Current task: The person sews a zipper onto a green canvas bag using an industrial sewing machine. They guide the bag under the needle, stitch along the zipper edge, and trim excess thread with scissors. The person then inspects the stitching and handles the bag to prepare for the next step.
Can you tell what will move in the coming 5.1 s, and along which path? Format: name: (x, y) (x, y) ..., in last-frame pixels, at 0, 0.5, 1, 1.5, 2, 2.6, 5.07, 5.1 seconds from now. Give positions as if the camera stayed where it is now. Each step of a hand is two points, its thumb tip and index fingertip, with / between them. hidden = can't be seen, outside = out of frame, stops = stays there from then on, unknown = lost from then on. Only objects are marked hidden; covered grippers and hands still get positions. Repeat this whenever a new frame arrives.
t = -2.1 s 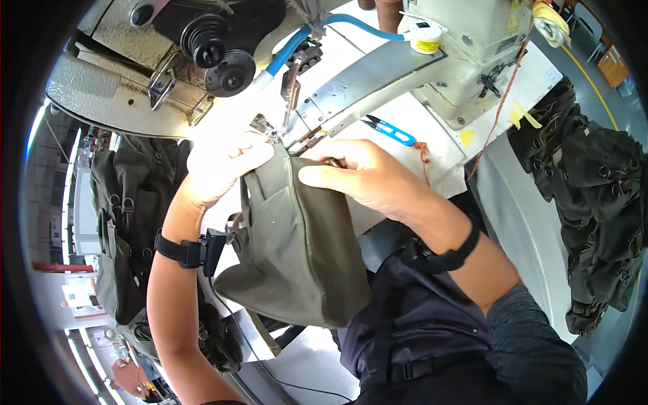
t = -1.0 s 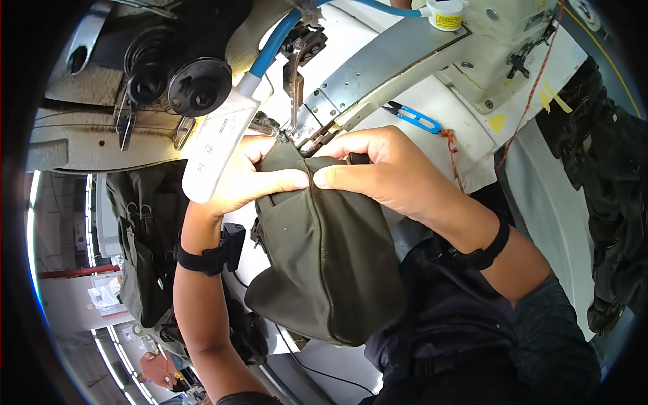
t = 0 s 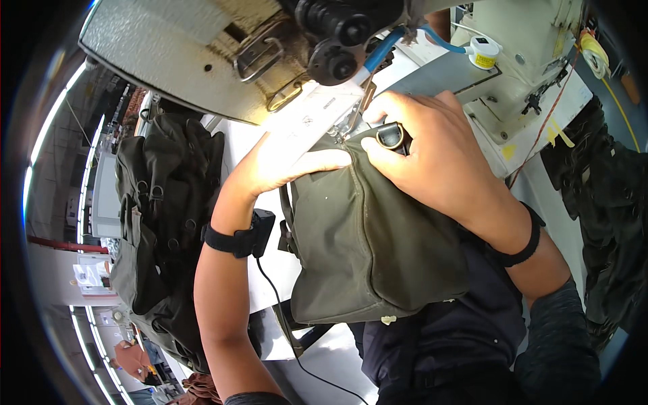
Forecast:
green canvas bag: (370, 238) (365, 234) (368, 230) (364, 228) (306, 223) (281, 196) (248, 192) (248, 192)
left hand: (344, 165)/(337, 126) (348, 162)/(353, 90) (347, 165)/(354, 96) (327, 157)/(332, 102) (282, 144)/(275, 113) (332, 219)/(321, 161) (331, 189)/(345, 157) (331, 189)/(345, 157)
right hand: (377, 138)/(387, 125) (371, 139)/(361, 125) (367, 132)/(368, 116) (361, 123)/(365, 110) (357, 185)/(374, 173) (351, 178)/(346, 170) unknown

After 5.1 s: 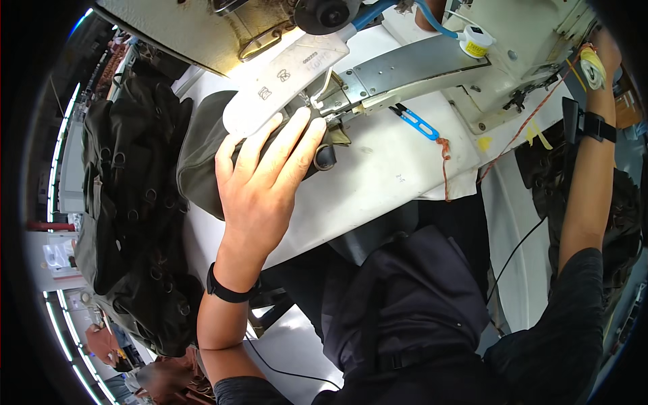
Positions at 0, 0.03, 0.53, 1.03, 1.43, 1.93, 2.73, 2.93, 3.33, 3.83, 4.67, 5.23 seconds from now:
green canvas bag: (211, 157) (210, 157) (214, 156) (214, 157) (213, 153) (216, 147) (277, 155) (280, 153) (268, 142) (290, 146) (244, 157) (228, 161)
left hand: (298, 159)/(317, 126) (299, 159)/(317, 126) (297, 155)/(321, 124) (305, 171)/(309, 129) (312, 165)/(311, 126) (314, 168)/(311, 126) (224, 169)/(216, 154) (227, 171)/(214, 148) (317, 168)/(307, 144) (315, 157)/(298, 130) (302, 158)/(297, 124) (309, 141)/(294, 128)

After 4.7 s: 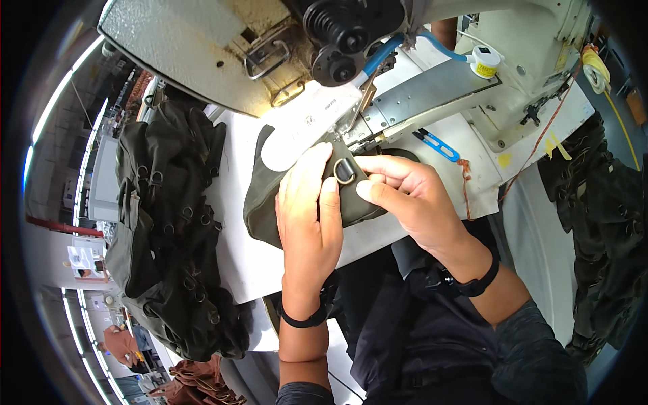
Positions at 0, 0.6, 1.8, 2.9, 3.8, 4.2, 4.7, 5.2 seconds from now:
green canvas bag: (278, 182) (264, 185) (331, 169) (284, 165) (273, 158) (265, 164) (262, 158) (261, 161)
left hand: (331, 184)/(326, 153) (337, 168)/(324, 157) (318, 140)/(315, 138) (342, 191)/(336, 151) (323, 185)/(341, 157) (330, 189)/(345, 155) stops
right hand: (363, 188)/(347, 166) (353, 170)/(342, 164) (360, 161)/(377, 175) (361, 147)/(362, 164) (365, 101)/(361, 108) (363, 120)/(376, 122) (365, 117)/(375, 121) (365, 115)/(374, 116)

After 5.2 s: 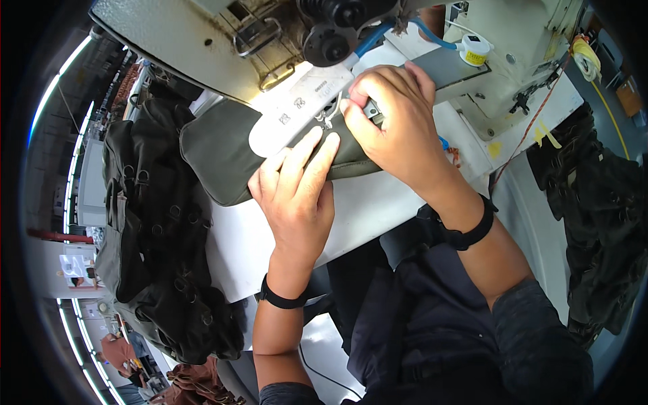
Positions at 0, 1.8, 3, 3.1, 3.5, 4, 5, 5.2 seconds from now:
green canvas bag: (248, 154) (314, 133) (313, 130) (313, 127) (316, 118) (314, 126) (314, 136) (315, 138)
left hand: (317, 179)/(334, 141) (321, 161)/(327, 151) (322, 156)/(321, 143) (314, 149)/(309, 137) (325, 145)/(315, 133) (320, 158)/(323, 143) (321, 169)/(331, 153) (331, 174)/(334, 152)
right hand: (354, 105)/(363, 105) (354, 147)/(337, 157) (338, 152)/(326, 154) (338, 152)/(327, 153) (341, 154)/(331, 157) (344, 153)/(333, 162) (351, 157)/(334, 169) (353, 148)/(342, 170)

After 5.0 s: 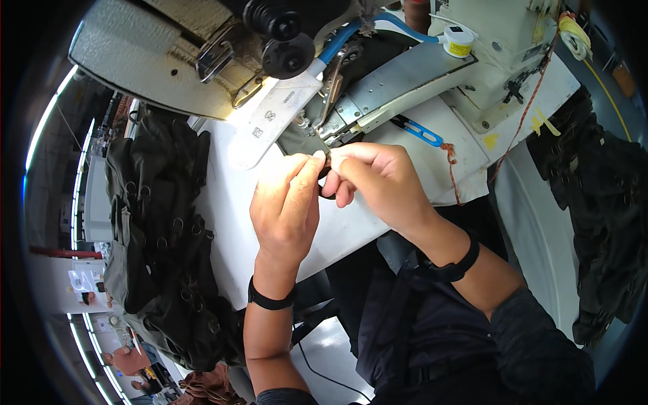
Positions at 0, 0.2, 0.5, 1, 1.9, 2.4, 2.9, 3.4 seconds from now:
left hand: (312, 173)/(320, 157) (323, 178)/(322, 157) (317, 165)/(310, 152) (310, 164)/(312, 152) (302, 151)/(305, 137) (306, 146)/(305, 136) (307, 147)/(306, 138) (294, 156)/(296, 141)
right hand: (340, 160)/(324, 173) (341, 151)/(332, 174) (328, 151)/(328, 170) (327, 152)/(320, 168) (342, 146)/(315, 152) (380, 130)/(361, 132) (435, 99)/(417, 90) unknown

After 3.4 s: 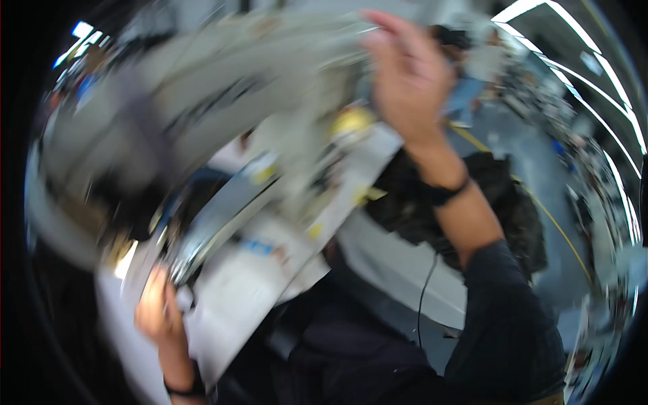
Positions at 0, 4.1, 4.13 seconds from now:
left hand: (162, 283)/(161, 271) (135, 336)/(133, 322) (141, 342)/(139, 330)
right hand: (367, 36)/(360, 22) (183, 243)/(186, 245) (177, 243)/(182, 250)

